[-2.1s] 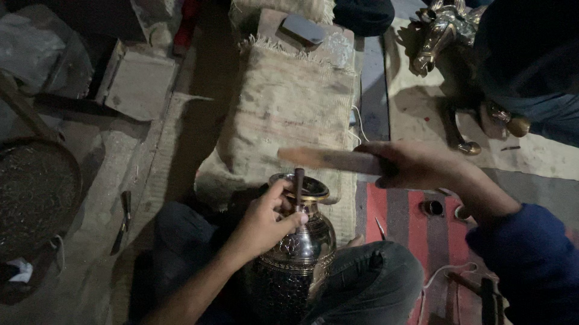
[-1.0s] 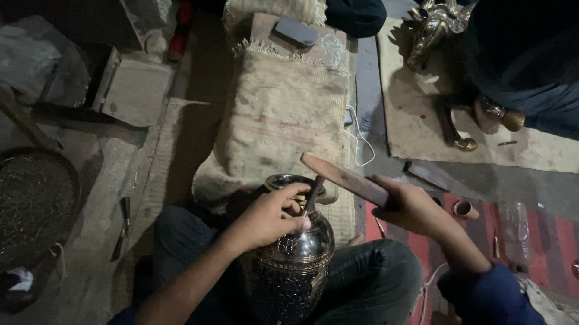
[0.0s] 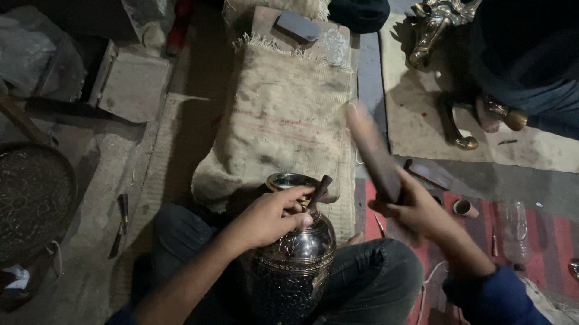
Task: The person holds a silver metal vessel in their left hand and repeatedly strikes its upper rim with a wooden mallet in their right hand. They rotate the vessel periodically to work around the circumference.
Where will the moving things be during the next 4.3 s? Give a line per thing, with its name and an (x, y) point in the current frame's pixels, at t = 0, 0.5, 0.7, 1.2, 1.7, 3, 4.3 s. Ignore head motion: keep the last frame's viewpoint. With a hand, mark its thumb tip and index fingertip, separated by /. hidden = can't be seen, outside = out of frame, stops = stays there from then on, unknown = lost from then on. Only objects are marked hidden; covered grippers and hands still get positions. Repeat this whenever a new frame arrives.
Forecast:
wooden mallet stick: (380, 167) (355, 160) (352, 171) (358, 206) (378, 169) (396, 222) (378, 191)
dark metal chisel: (318, 194) (301, 188) (295, 187) (323, 194) (319, 192) (342, 216) (325, 199)
left hand: (310, 220)/(312, 188) (302, 217)/(298, 185) (299, 216)/(294, 189) (320, 223)/(321, 192) (316, 221)/(316, 188) (322, 234)/(335, 216) (316, 229)/(317, 202)
right hand: (378, 207)/(379, 167) (369, 195)/(364, 153) (380, 197)/(371, 161) (372, 247)/(370, 211) (375, 202)/(375, 170) (378, 261)/(391, 232) (390, 224)/(381, 189)

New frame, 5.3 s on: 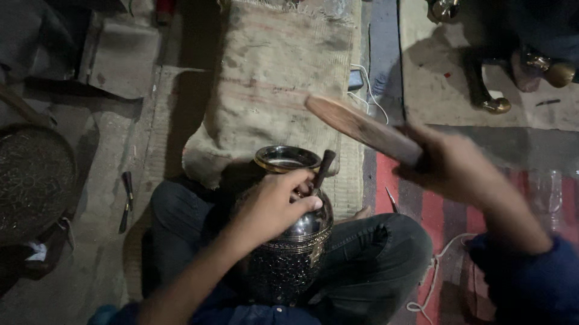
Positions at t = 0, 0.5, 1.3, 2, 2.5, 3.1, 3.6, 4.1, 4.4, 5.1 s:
wooden mallet stick: (375, 135) (402, 168) (414, 213) (397, 153) (376, 157) (405, 163) (402, 199) (397, 211) (421, 164) (385, 158)
dark metal chisel: (322, 171) (331, 175) (349, 205) (317, 178) (301, 176) (325, 177) (343, 192) (346, 204) (329, 187) (315, 182)
left hand: (318, 203)/(314, 186) (319, 204)/(322, 181) (323, 222)/(339, 204) (313, 209)/(312, 189) (309, 206)/(301, 192) (319, 209)/(321, 182) (321, 220)/(336, 193) (321, 226)/(338, 201) (316, 217)/(323, 186) (317, 211)/(311, 181)
right hand: (396, 174)/(397, 133) (398, 211)/(398, 173) (388, 248)/(408, 224) (404, 197)/(403, 154) (418, 174)/(403, 139) (406, 206)/(410, 159) (408, 245)/(415, 202) (398, 249)/(416, 213) (409, 214)/(421, 173) (418, 186)/(419, 147)

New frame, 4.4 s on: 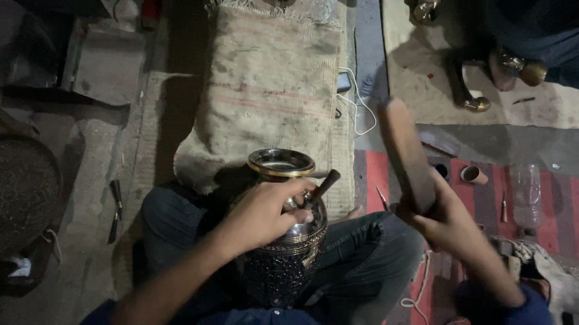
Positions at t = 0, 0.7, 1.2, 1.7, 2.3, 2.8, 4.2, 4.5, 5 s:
wooden mallet stick: (410, 162) (375, 158) (378, 184) (410, 216) (411, 179) (376, 155) (403, 226) (393, 248) (389, 201)
dark metal chisel: (322, 188) (308, 184) (322, 189) (341, 211) (316, 198) (285, 211) (340, 211) (348, 224) (319, 197)
left hand: (311, 218)/(316, 188) (311, 212)/(304, 183) (311, 218)/(315, 191) (314, 233)/(332, 208) (313, 223)/(311, 200) (298, 226)/(290, 212) (319, 234)/(334, 210) (321, 243)/(344, 225) (315, 223)/(317, 194)
right hand: (399, 212)/(410, 171) (408, 184)/(407, 146) (397, 217)/(401, 181) (385, 252)/(400, 234) (413, 219)/(418, 182) (386, 193)/(383, 153) (399, 265)/(411, 233) (386, 282)/(405, 256) (388, 238)/(396, 203)

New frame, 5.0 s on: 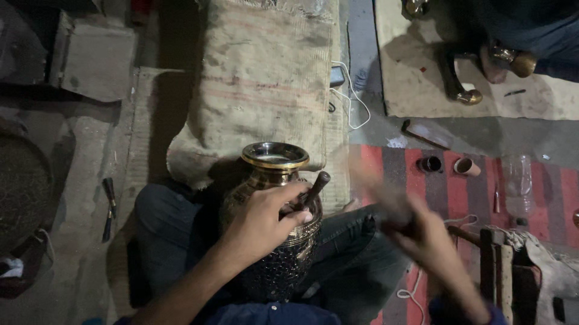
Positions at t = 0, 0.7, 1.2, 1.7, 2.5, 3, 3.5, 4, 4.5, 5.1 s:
wooden mallet stick: (385, 194) (373, 182) (367, 208) (368, 202) (351, 112) (354, 131) (370, 156) (396, 162) (397, 200) (412, 215)
dark metal chisel: (314, 190) (303, 201) (285, 173) (296, 158) (286, 162) (297, 160) (312, 165) (324, 176) (333, 187) (325, 176)
left hand: (311, 217)/(312, 188) (310, 218)/(303, 196) (293, 204)/(291, 178) (301, 186)/(296, 161) (296, 188)/(286, 163) (300, 192)/(296, 158) (306, 195)/(310, 160) (309, 201)/(322, 168) (311, 212)/(334, 179) (311, 201)/(326, 176)
right hand: (384, 231)/(391, 196) (415, 203)/(405, 164) (388, 255)/(390, 214) (389, 244)/(389, 202) (392, 151)/(387, 110) (383, 165)/(373, 124) (383, 190)/(376, 156) (386, 204)/(391, 173) (395, 237)/(400, 206) (393, 245)/(409, 227)

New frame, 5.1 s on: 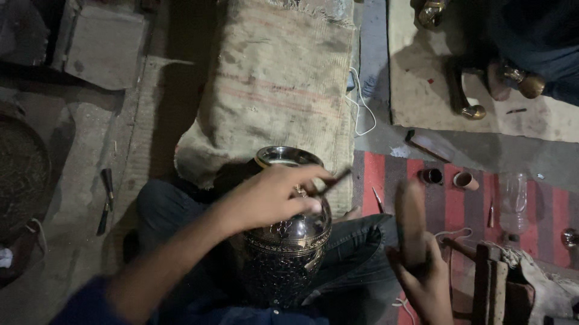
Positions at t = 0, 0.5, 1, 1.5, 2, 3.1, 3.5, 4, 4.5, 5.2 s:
wooden mallet stick: (412, 226) (408, 196) (400, 155) (359, 136) (371, 154) (358, 128) (344, 113) (354, 123) (390, 118) (392, 184)
dark metal chisel: (333, 183) (334, 183) (323, 174) (293, 166) (292, 167) (283, 173) (290, 171) (291, 166) (311, 165) (329, 179)
left hand: (317, 208)/(334, 183) (314, 205)/(329, 179) (312, 199)/(318, 171) (299, 196)/(292, 169) (302, 196)/(294, 172) (299, 198)/(286, 179) (303, 197)/(289, 180) (304, 192)/(291, 172) (310, 198)/(304, 160) (314, 207)/(324, 187)
right hand: (391, 254)/(408, 237) (386, 232)/(409, 197) (394, 202)/(403, 172) (381, 168)/(376, 129) (382, 164)/(367, 142) (374, 132)/(361, 116) (379, 122)/(365, 100) (394, 156)/(394, 122) (392, 165)/(394, 135) (388, 215)/(396, 178)

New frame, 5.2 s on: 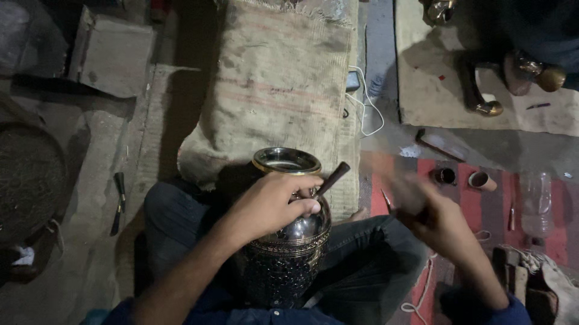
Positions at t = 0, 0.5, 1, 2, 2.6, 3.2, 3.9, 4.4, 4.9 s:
wooden mallet stick: (400, 185) (429, 199) (372, 187) (361, 144) (369, 132) (360, 120) (429, 158) (420, 218) (424, 258)
dark metal chisel: (331, 180) (346, 200) (314, 173) (309, 176) (284, 177) (296, 175) (325, 181) (346, 206) (347, 226)
left hand: (316, 208)/(327, 188) (322, 220)/(343, 204) (312, 203)/(309, 175) (308, 206)/(303, 191) (299, 203)/(287, 191) (307, 201)/(295, 181) (316, 211)/(324, 177) (316, 229)/(341, 207) (317, 237)/(340, 226)
right hand: (396, 217)/(404, 179) (399, 233)/(418, 213) (390, 219)/(389, 185) (385, 174)/(375, 134) (394, 139)/(376, 119) (388, 154)/(382, 114) (403, 194)/(415, 170) (401, 254)/(415, 225) (385, 269)/(410, 252)

